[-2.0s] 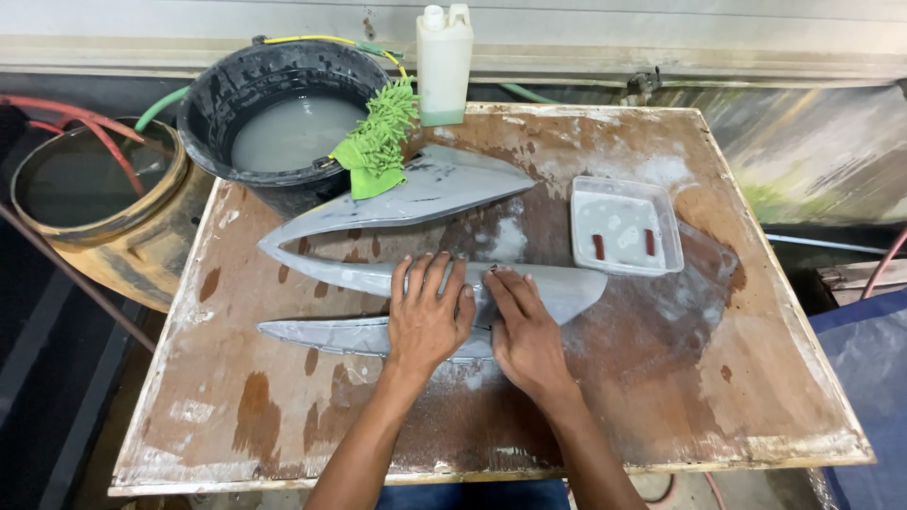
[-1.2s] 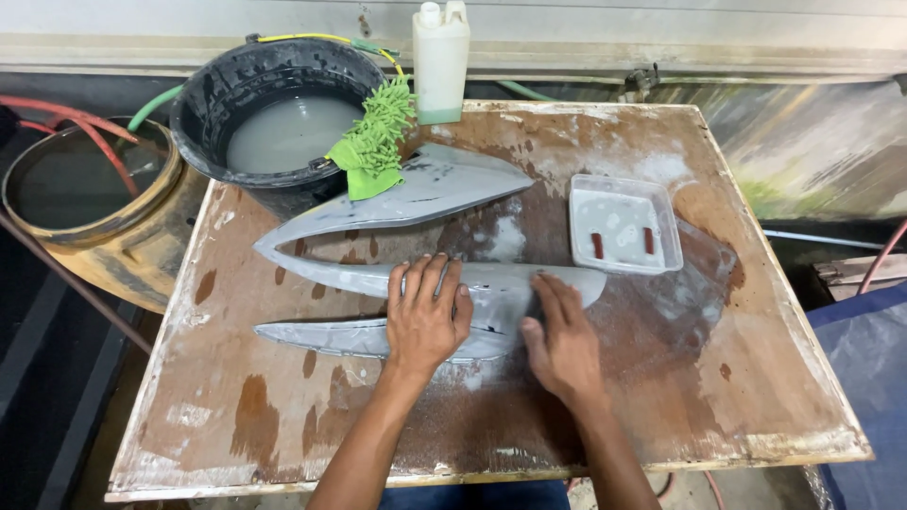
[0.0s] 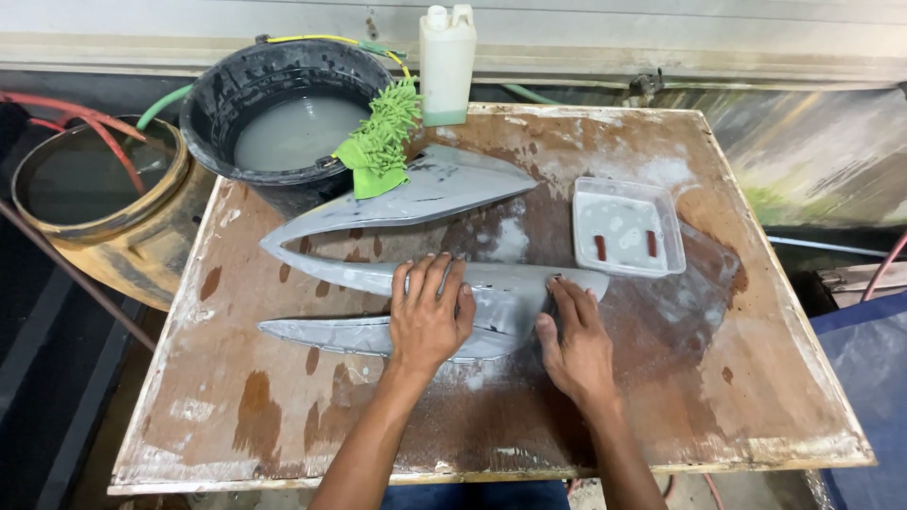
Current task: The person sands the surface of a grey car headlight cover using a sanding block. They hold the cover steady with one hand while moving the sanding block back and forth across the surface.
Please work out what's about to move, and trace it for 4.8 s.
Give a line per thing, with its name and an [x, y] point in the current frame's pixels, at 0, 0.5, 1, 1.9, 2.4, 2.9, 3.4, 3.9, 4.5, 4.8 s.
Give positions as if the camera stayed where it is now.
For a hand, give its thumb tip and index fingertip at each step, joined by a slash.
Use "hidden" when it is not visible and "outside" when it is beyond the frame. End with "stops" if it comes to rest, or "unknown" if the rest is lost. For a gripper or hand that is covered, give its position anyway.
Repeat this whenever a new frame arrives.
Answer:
small dark sanding block: [554, 280] [532, 278] [520, 277] [499, 277] [528, 280] [556, 282] [565, 286] [545, 286] stops
right hand: [542, 316]/[552, 282] [516, 316]/[526, 280] [512, 315]/[520, 280] [483, 317]/[492, 278] [514, 314]/[519, 278] [539, 314]/[550, 284] [549, 322]/[561, 290] [526, 322]/[543, 291] [521, 314]/[533, 285] [541, 305]/[544, 281]

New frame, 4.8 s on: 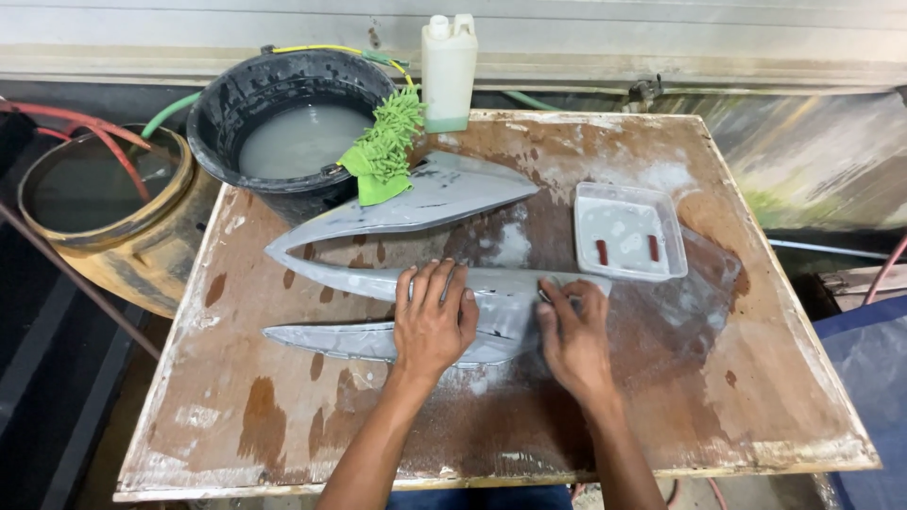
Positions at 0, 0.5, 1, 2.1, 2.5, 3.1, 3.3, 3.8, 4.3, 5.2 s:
small dark sanding block: [546, 289] [542, 288] [540, 286] [544, 288] [500, 287] [528, 292] [548, 293] [560, 296] [562, 295] [507, 282]
right hand: [542, 308]/[544, 285] [532, 311]/[543, 293] [525, 308]/[535, 285] [530, 324]/[542, 289] [483, 334]/[494, 286] [514, 330]/[521, 292] [529, 329]/[542, 292] [548, 333]/[555, 296] [555, 329]/[559, 296] [499, 319]/[499, 283]

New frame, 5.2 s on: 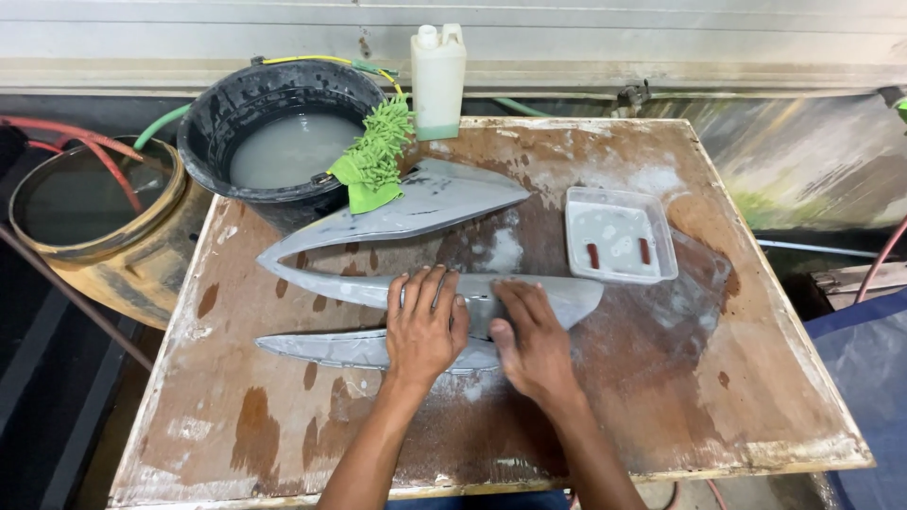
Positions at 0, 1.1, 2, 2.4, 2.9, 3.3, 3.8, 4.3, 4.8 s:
small dark sanding block: [500, 286] hidden [520, 295] [567, 297] [569, 299] [535, 296] [513, 293] [490, 290] hidden
left hand: [457, 294]/[456, 271] [457, 297]/[455, 274] [474, 307]/[468, 273] [481, 325]/[463, 274] [470, 304]/[464, 274] [469, 302]/[459, 272] [464, 303]/[458, 275] stops
right hand: [493, 323]/[493, 288] [510, 329]/[512, 294] [513, 324]/[510, 293] [564, 338]/[561, 297] [570, 343]/[566, 298] [545, 340]/[529, 297] [498, 329]/[504, 293] [462, 339]/[481, 292] [502, 328]/[510, 291]

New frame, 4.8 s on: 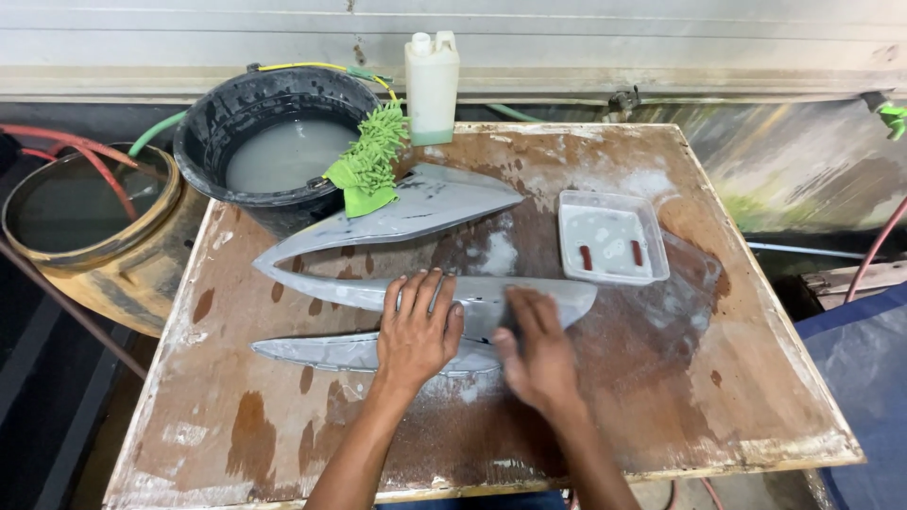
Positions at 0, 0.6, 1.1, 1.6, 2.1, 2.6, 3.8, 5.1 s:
small dark sanding block: hidden hidden hidden [550, 292] [561, 296] [545, 301] [510, 312] [551, 304]
left hand: [457, 301]/[453, 276] [457, 302]/[453, 275] [459, 300]/[453, 274] [479, 322]/[459, 275] [475, 310]/[460, 274] [466, 305]/[456, 275] stops
right hand: [498, 327]/[506, 290] [497, 326]/[506, 290] [534, 321]/[539, 292] [543, 321]/[543, 293] [564, 325]/[558, 296] [539, 345]/[537, 308] [476, 365]/[506, 314] [536, 336]/[547, 308]

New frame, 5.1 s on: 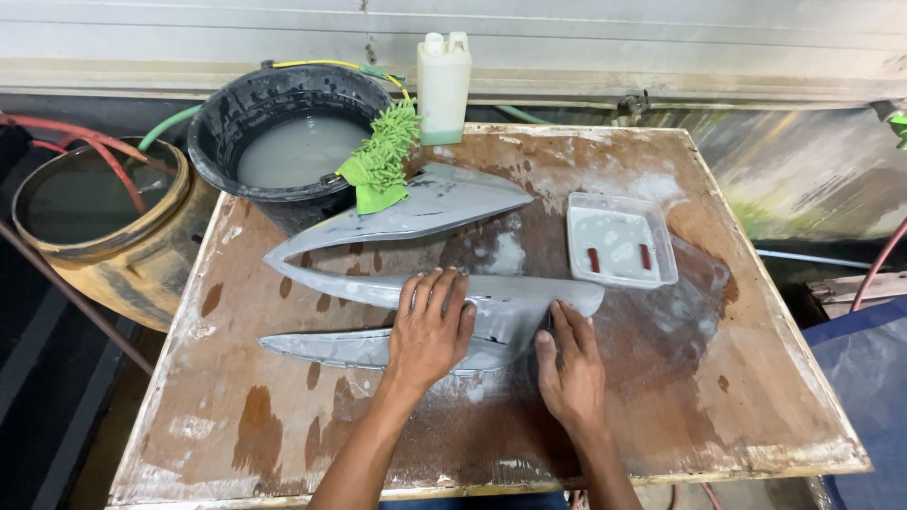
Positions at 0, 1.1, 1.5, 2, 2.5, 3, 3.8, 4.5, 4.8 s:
small dark sanding block: [558, 305] [551, 297] [542, 296] [529, 295] [516, 293] [556, 296] hidden hidden hidden
left hand: [472, 304]/[462, 275] [470, 304]/[465, 279] [466, 308]/[463, 281] [482, 313]/[460, 281] [480, 363]/[461, 277] [468, 364]/[468, 279] [480, 358]/[476, 278] [483, 312]/[476, 275] [477, 303]/[470, 276]
right hand: [544, 336]/[555, 308] [539, 328]/[548, 298] [506, 333]/[514, 299] [493, 348]/[511, 295] [495, 343]/[512, 296] [540, 330]/[551, 298] [489, 328]/[505, 286] [524, 331]/[533, 291] [513, 333]/[527, 293]

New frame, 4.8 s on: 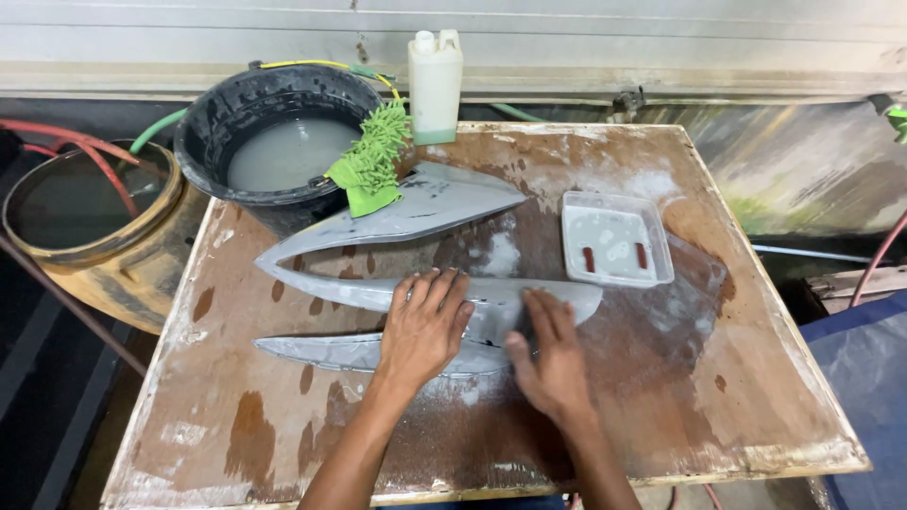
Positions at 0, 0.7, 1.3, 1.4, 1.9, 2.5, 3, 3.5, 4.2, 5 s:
small dark sanding block: hidden [491, 289] hidden hidden hidden hidden hidden hidden hidden [538, 292]
right hand: [509, 334]/[522, 293] [473, 335]/[485, 289] [499, 326]/[507, 288] [542, 325]/[552, 295] [517, 331]/[529, 294] [535, 327]/[545, 293] [504, 325]/[514, 289] [512, 326]/[523, 292] [494, 324]/[505, 290] [528, 330]/[534, 295]

